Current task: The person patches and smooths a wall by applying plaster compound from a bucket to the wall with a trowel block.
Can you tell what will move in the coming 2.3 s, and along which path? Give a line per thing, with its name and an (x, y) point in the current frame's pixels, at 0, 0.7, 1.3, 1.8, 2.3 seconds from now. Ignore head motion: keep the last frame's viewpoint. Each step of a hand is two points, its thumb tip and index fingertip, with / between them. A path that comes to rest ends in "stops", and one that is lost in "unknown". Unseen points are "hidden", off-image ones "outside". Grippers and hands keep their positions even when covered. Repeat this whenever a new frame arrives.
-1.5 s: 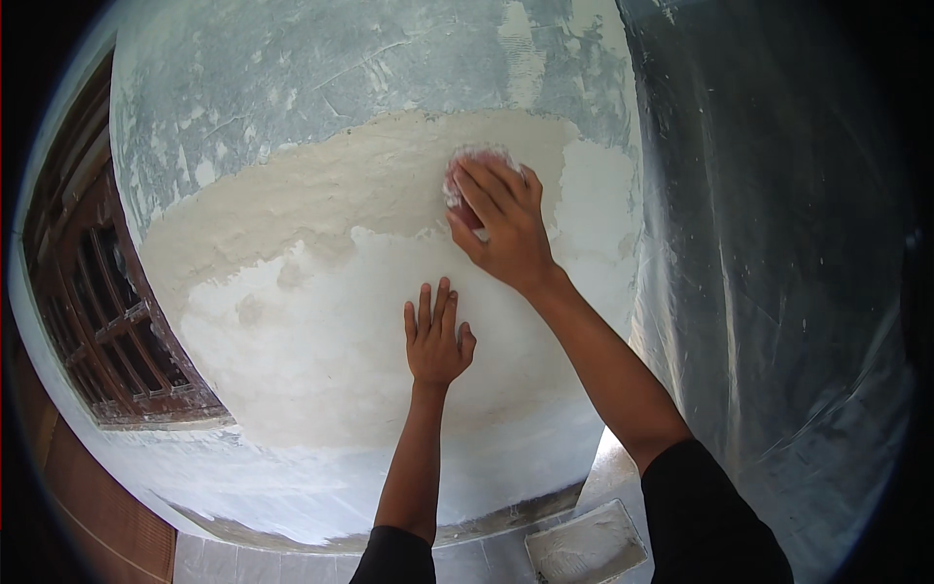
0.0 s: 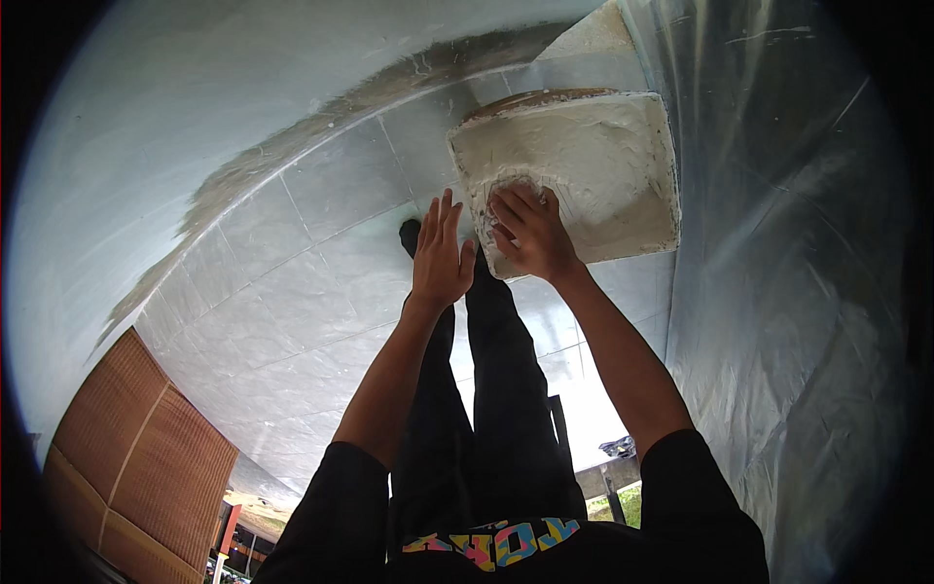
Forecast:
red plaster-coated trowel block: (514, 206) (504, 199) (520, 238) (570, 210) hidden
left hand: (466, 242)/(454, 205) (466, 233)/(454, 201) (449, 237)/(439, 199) (436, 202)/(415, 141) unknown
right hand: (495, 233)/(493, 203) (491, 231)/(484, 205) (510, 249)/(511, 231) (617, 180)/(574, 159) unknown

